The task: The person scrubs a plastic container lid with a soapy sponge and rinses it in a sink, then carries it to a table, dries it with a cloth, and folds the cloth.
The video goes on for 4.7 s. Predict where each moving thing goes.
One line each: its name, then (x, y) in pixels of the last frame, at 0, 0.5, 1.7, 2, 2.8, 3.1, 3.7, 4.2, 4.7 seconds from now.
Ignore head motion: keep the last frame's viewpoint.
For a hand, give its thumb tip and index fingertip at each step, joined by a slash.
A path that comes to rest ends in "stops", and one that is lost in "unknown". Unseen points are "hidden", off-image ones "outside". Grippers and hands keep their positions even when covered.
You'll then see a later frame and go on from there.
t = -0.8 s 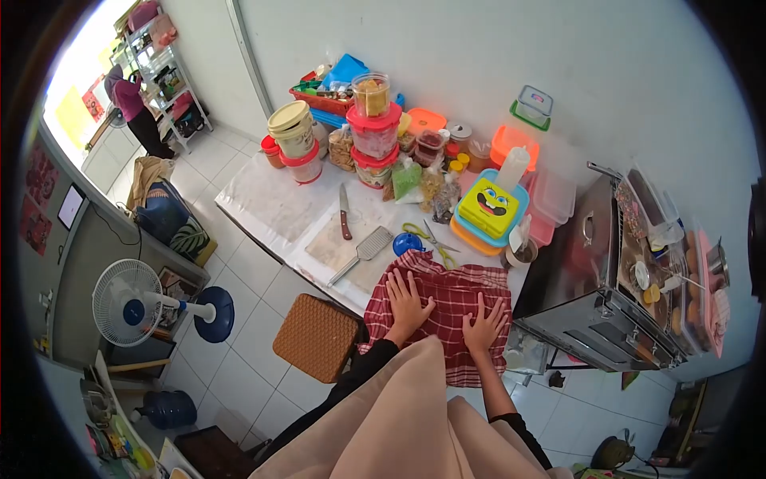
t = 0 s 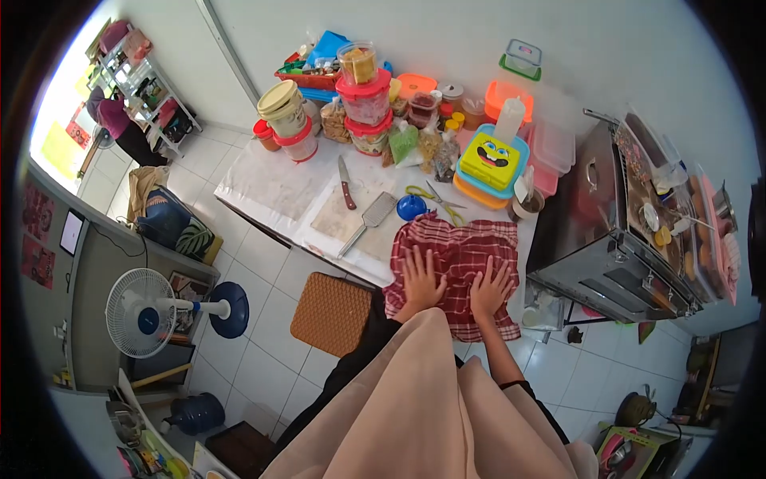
red plaid cloth: (455, 269) (451, 278) (456, 285) (458, 284) (444, 283) (434, 280) (423, 281) (417, 291) (417, 299)
left hand: (444, 276)/(429, 249) (430, 295)/(428, 263) (429, 297)/(437, 276) (439, 281)/(438, 258) (436, 293)/(440, 264) (436, 305)/(432, 278) (413, 294)/(403, 272) (408, 314)/(395, 295) (398, 320)/(383, 304)
right hand: (480, 274)/(492, 257) (480, 302)/(488, 281) (491, 311)/(491, 292) (484, 286)/(491, 268) (467, 294)/(468, 271) (457, 294)/(469, 275) (439, 289)/(444, 271) (427, 262)/(438, 246) (433, 311)/(428, 290)

